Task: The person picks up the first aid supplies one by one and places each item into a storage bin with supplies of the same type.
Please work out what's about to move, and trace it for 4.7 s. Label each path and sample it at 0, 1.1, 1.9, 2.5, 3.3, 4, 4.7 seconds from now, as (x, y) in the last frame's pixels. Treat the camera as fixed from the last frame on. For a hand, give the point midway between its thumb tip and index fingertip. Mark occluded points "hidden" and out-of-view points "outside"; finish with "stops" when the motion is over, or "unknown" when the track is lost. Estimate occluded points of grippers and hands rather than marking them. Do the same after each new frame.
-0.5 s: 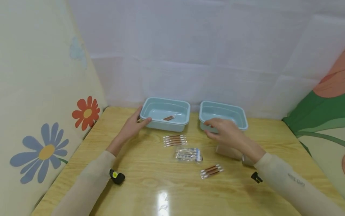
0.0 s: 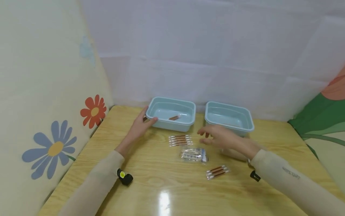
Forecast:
clear plastic bag of cotton swabs: (194, 155) (193, 156) (192, 157) (193, 155) (193, 151) (189, 137) (187, 129)
right hand: (187, 137) (184, 152) (183, 155) (184, 153) (183, 147) (180, 134) (177, 124)

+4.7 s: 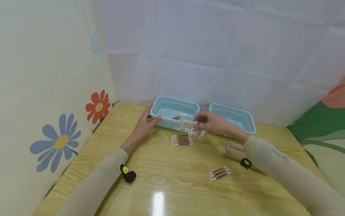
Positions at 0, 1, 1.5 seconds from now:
clear plastic bag of cotton swabs: (191, 128) (187, 111) (183, 109)
right hand: (182, 124) (178, 111) (175, 109)

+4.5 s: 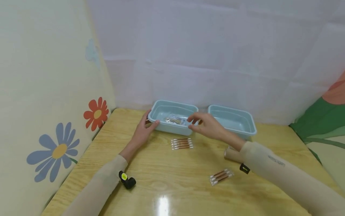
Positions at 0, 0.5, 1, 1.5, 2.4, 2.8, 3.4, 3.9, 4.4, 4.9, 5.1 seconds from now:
small strip of brown iodine swabs: (221, 176) (221, 176) (221, 176) (221, 176) (221, 176) (221, 176) (221, 175) (219, 173) (217, 171) (217, 169) (216, 167)

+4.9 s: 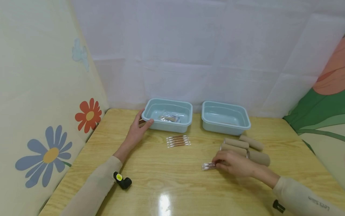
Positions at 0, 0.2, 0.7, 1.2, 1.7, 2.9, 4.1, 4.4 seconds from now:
small strip of brown iodine swabs: (212, 165) (211, 163) (208, 161) (205, 157) (202, 149) (187, 122) (174, 112) (170, 118)
right hand: (202, 164) (202, 163) (199, 160) (196, 156) (193, 149) (178, 124) (164, 114) (164, 113)

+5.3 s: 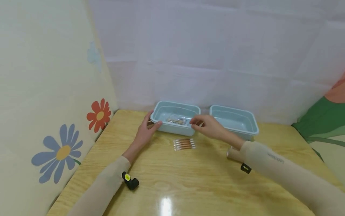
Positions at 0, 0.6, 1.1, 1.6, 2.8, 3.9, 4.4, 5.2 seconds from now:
right hand: (179, 126) (185, 136) (187, 141) (183, 142) (180, 146) stops

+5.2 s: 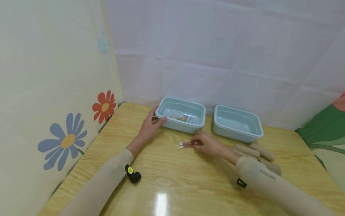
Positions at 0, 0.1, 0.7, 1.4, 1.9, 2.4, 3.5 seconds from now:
wide strip of brown iodine swabs: (188, 145) (188, 144) (188, 143) (191, 138) (193, 130) (195, 119) (190, 108)
right hand: (181, 144) (181, 144) (181, 144) (184, 138) (185, 132) (187, 121) (183, 111)

